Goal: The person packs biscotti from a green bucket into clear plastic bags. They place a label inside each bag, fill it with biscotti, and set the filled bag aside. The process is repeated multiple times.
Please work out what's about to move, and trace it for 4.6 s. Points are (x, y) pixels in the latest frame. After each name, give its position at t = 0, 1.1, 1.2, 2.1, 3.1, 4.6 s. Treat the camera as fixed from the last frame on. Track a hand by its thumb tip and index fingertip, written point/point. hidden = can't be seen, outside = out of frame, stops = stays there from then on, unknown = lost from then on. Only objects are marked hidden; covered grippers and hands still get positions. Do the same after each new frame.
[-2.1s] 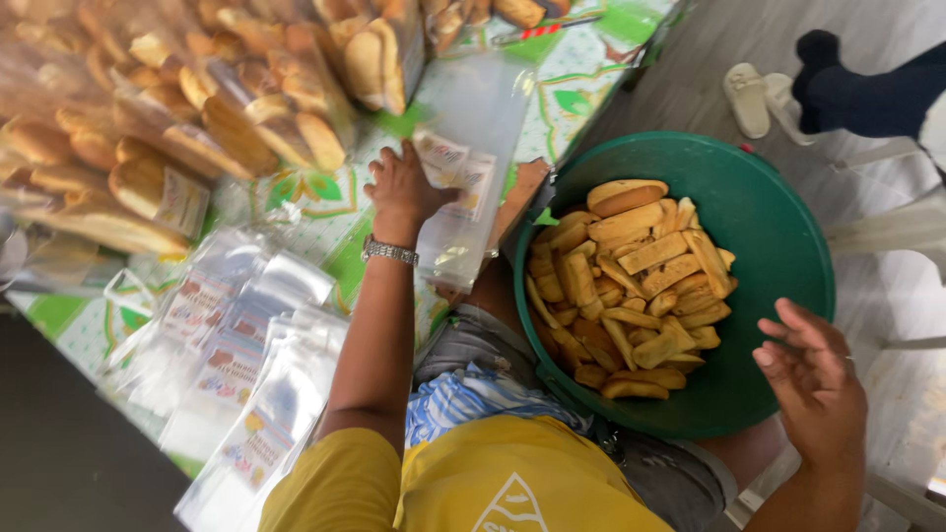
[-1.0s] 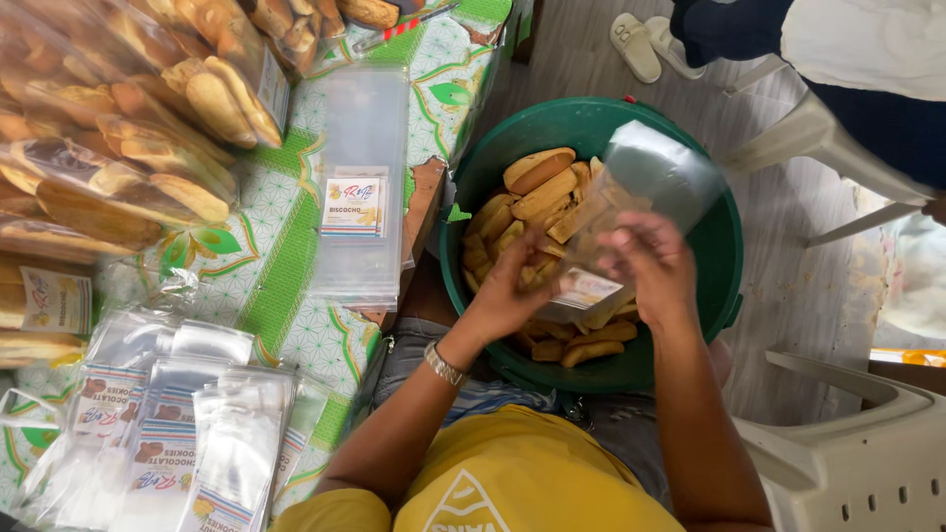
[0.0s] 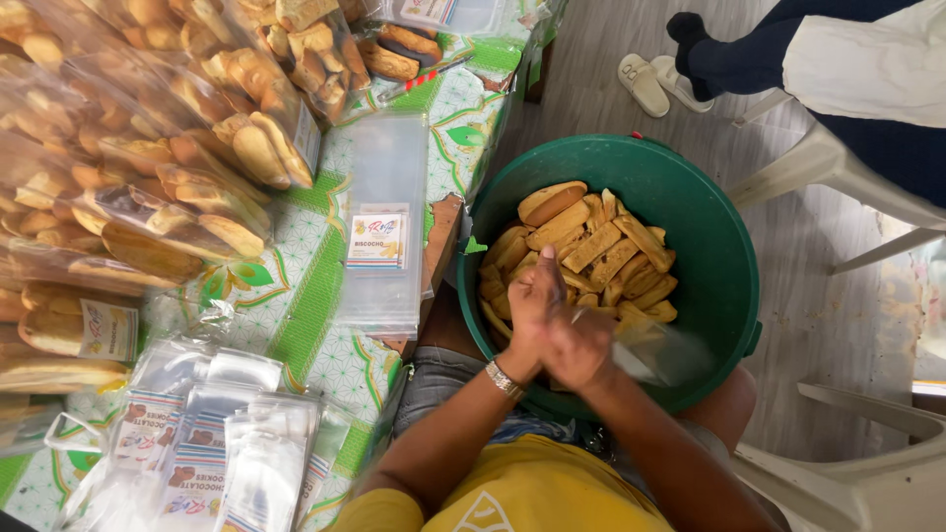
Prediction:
clear plastic bag with label: (628, 347) (576, 308) (570, 312) (572, 276) (643, 333) (641, 382)
left hand: (548, 259)/(553, 300) (554, 312)/(556, 305) (550, 314)/(563, 304) (578, 310)/(588, 255) (567, 256)/(554, 221) (567, 280)/(579, 289)
right hand: (582, 270)/(587, 284) (585, 303)/(588, 294) (590, 304)/(591, 295) (605, 310)/(598, 296) (595, 306)/(593, 264) (583, 352)/(573, 337)

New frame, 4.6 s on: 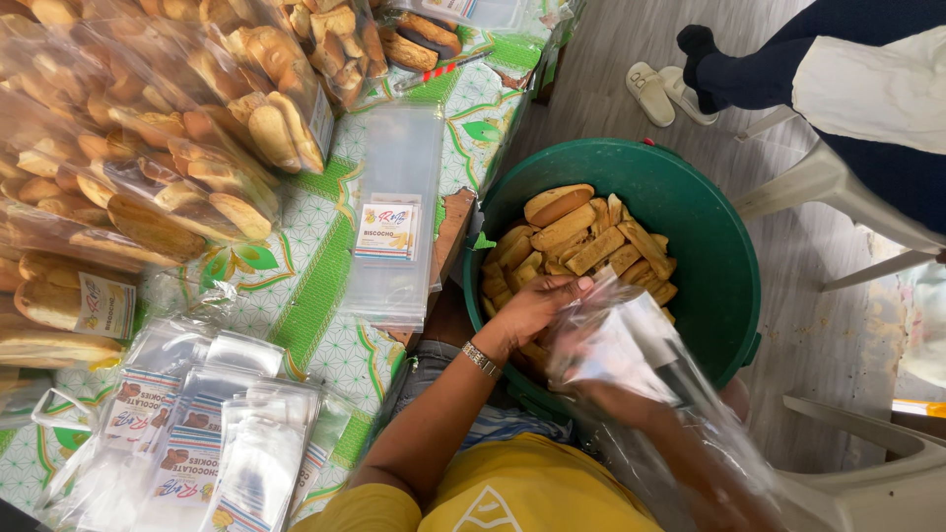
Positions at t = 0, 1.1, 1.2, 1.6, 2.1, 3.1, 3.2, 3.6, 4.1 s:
clear plastic bag with label: (650, 392) (647, 389) (654, 383) (654, 392) (669, 415) (602, 210) (596, 182) (603, 177) (528, 142)
left hand: (584, 285)/(593, 294) (585, 297)/(594, 289) (585, 293)/(596, 284) (584, 290)/(593, 295) (591, 392)/(605, 277) (457, 194)/(480, 159) (454, 189)/(471, 152) (450, 195)/(475, 163) (384, 194)/(429, 172)
right hand: (594, 358)/(585, 342) (636, 323)/(601, 303) (645, 316)/(616, 296) (609, 320)/(586, 301) (605, 328)/(584, 304) (601, 315)/(598, 296) (610, 326)/(605, 310) (612, 261)/(608, 246) (569, 231)/(573, 202)

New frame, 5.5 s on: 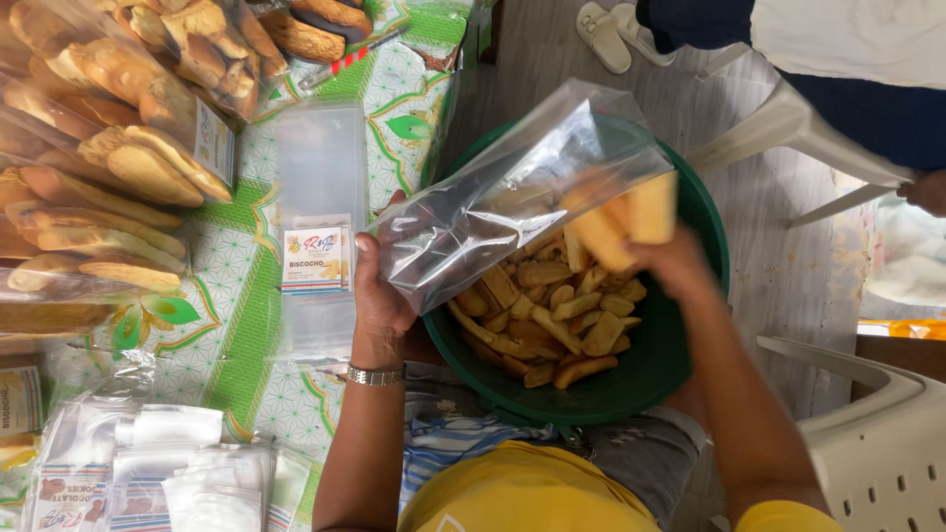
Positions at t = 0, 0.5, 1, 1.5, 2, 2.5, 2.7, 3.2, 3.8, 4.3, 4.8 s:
clear plastic bag with label: (517, 192) (530, 223) (579, 299) (591, 290) (589, 266) (605, 291) (610, 299) (610, 298) (605, 284) (602, 298) (600, 289)
handful of biscotti: (599, 219) (728, 203) (566, 301) (561, 283) (547, 262) (558, 270) (560, 271) (560, 270) (564, 258) (562, 271) (558, 262)
long pale biscotti slice: (652, 207) (807, 277) (723, 302) (840, 310) (725, 286) (550, 310) (552, 321) (552, 318) (561, 298) (558, 310) (560, 295)
left hand: (357, 236)/(400, 193) (406, 242)/(422, 200) (428, 248)/(488, 226) (463, 269)/(504, 238) (459, 265)/(482, 210) (474, 284)/(493, 213) (469, 281)/(499, 215) (476, 275)/(500, 219) (465, 255)/(500, 219) (460, 281)/(494, 216) (484, 290)/(499, 217)
right hand: (629, 244)/(639, 219) (781, 264)/(805, 171) (668, 323)/(652, 296) (735, 347)/(744, 276) (740, 318)/(738, 272) (600, 312)/(593, 250) (590, 316)/(578, 276) (616, 297)/(597, 270) (612, 318)/(611, 279) (608, 314)/(621, 296) (621, 290)/(604, 283)

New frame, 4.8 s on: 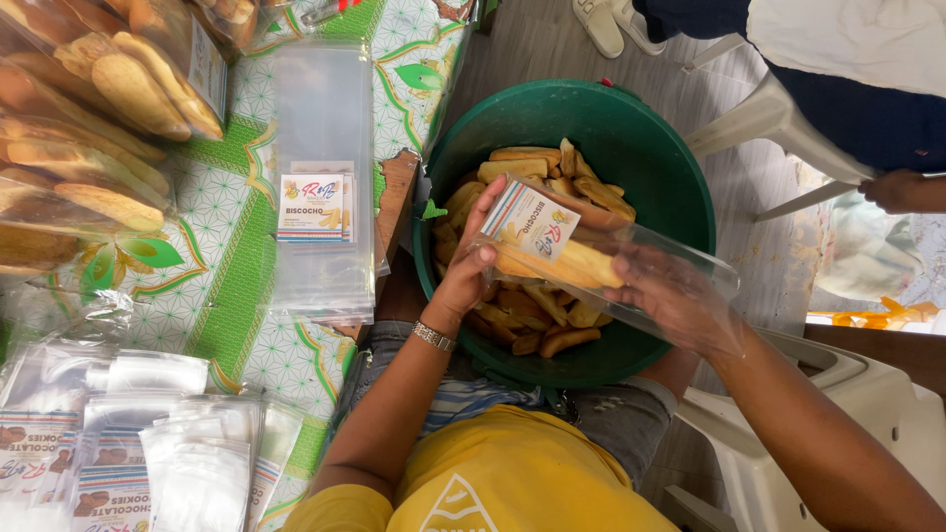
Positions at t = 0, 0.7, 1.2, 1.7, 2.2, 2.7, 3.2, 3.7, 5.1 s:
clear plastic bag with label: (599, 259) (596, 268) (604, 273) (573, 199) (554, 133) (545, 136) (549, 141) (544, 147) (555, 168)
handful of biscotti: (559, 229) (561, 249) (571, 254) (533, 188) (507, 147) (493, 151) (493, 158) (488, 162) (498, 179)
long pale biscotti slice: (559, 263) (552, 288) (579, 308) (553, 232) (530, 189) (518, 193) (521, 206) (516, 206) (532, 221)
left hand: (488, 250)/(501, 180) (470, 222)/(506, 190) (469, 218)/(515, 194) (408, 183)/(471, 149) (368, 178)/(435, 145) (344, 177)/(392, 144) (340, 182)/(393, 147) (336, 187)/(396, 151) (355, 200)/(412, 168)
right hand: (619, 261)/(598, 256) (612, 319)/(592, 277) (648, 291)/(629, 260) (758, 193)/(748, 162) (564, 233)/(586, 205) (534, 252)/(540, 238) (560, 207)/(565, 187) (555, 218)/(557, 195) (584, 251)/(592, 242)

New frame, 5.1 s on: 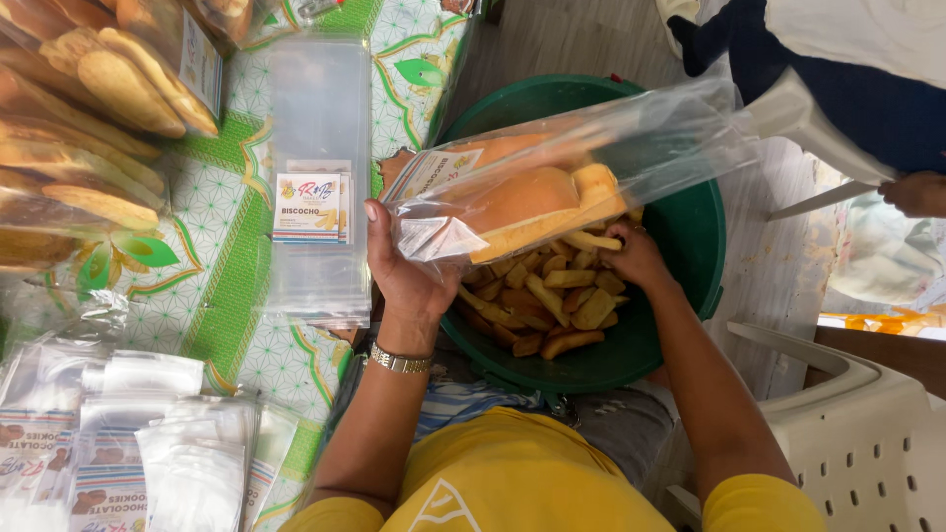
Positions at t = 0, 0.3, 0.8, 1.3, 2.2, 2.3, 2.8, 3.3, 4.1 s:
clear plastic bag with label: (569, 174) (572, 166) (560, 169) (560, 170) (540, 143) (539, 145) (553, 166) (590, 227) (625, 285)
handful of biscotti: (510, 185) (512, 181) (502, 178) (502, 179) (491, 167) (491, 169) (498, 188) (523, 225) (559, 279)
long pale biscotti slice: (544, 229) (542, 224) (536, 220) (536, 222) (524, 208) (523, 210) (527, 222) (555, 260) (553, 312)
handful of biscotti: hidden hidden hidden hidden hidden hidden (616, 210) (694, 222) (576, 241)
left hand: (361, 206)/(421, 171) (361, 205)/(416, 166) (349, 202)/(407, 161) (353, 198)/(411, 160) (338, 203)/(404, 160) (338, 203)/(405, 160) (368, 204)/(413, 168) (438, 221)/(462, 174) (469, 250)/(499, 186)
right hand: (596, 252)/(605, 243) (625, 197)/(625, 192) (558, 205)/(575, 174) (555, 205)/(568, 176) (539, 227)/(548, 202) (536, 230)/(547, 203) (618, 223)/(632, 189) (737, 272)/(733, 221) (692, 261)/(660, 218)

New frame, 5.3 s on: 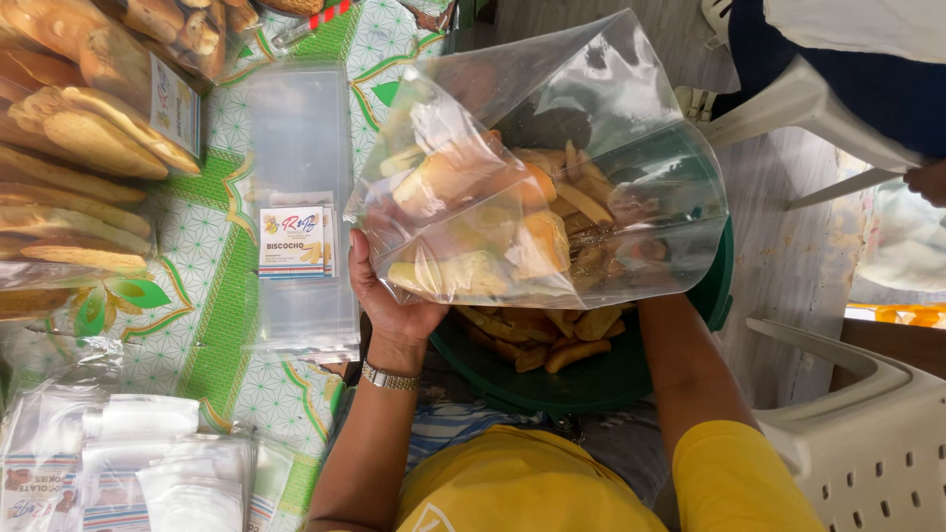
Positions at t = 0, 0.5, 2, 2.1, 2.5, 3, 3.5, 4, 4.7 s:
clear plastic bag with label: (532, 185) (544, 196) (597, 263) (615, 311) (621, 324) (601, 319) (603, 329) (627, 336) (628, 325)
handful of biscotti: (480, 214) (485, 220) (520, 276) (556, 292) hidden hidden hidden hidden hidden
long pale biscotti slice: (466, 276) (473, 277) (529, 308) (566, 331) hidden hidden hidden hidden hidden
handful of biscotti: (451, 170) (454, 176) (519, 231) (546, 254) hidden hidden hidden hidden hidden
handful of biscotti: hidden hidden (678, 262) (613, 308) (557, 307) (567, 324) (591, 329) (565, 348) (586, 342)
left hand: (351, 234)/(396, 195) (351, 234)/(405, 188) (415, 267)/(456, 212) (438, 282)/(471, 218) (461, 325)/(483, 221) (455, 322)/(471, 217) (454, 352)/(467, 219) (475, 360)/(485, 225) (469, 264)/(520, 245)
right hand: (617, 214)/(623, 201) (587, 202)/(591, 186) (710, 312)/(713, 231) (669, 355)/(639, 269) (646, 351)/(622, 315) (675, 384)/(675, 347) (732, 350)/(718, 326) (663, 355)/(660, 333) (646, 372)/(639, 321)

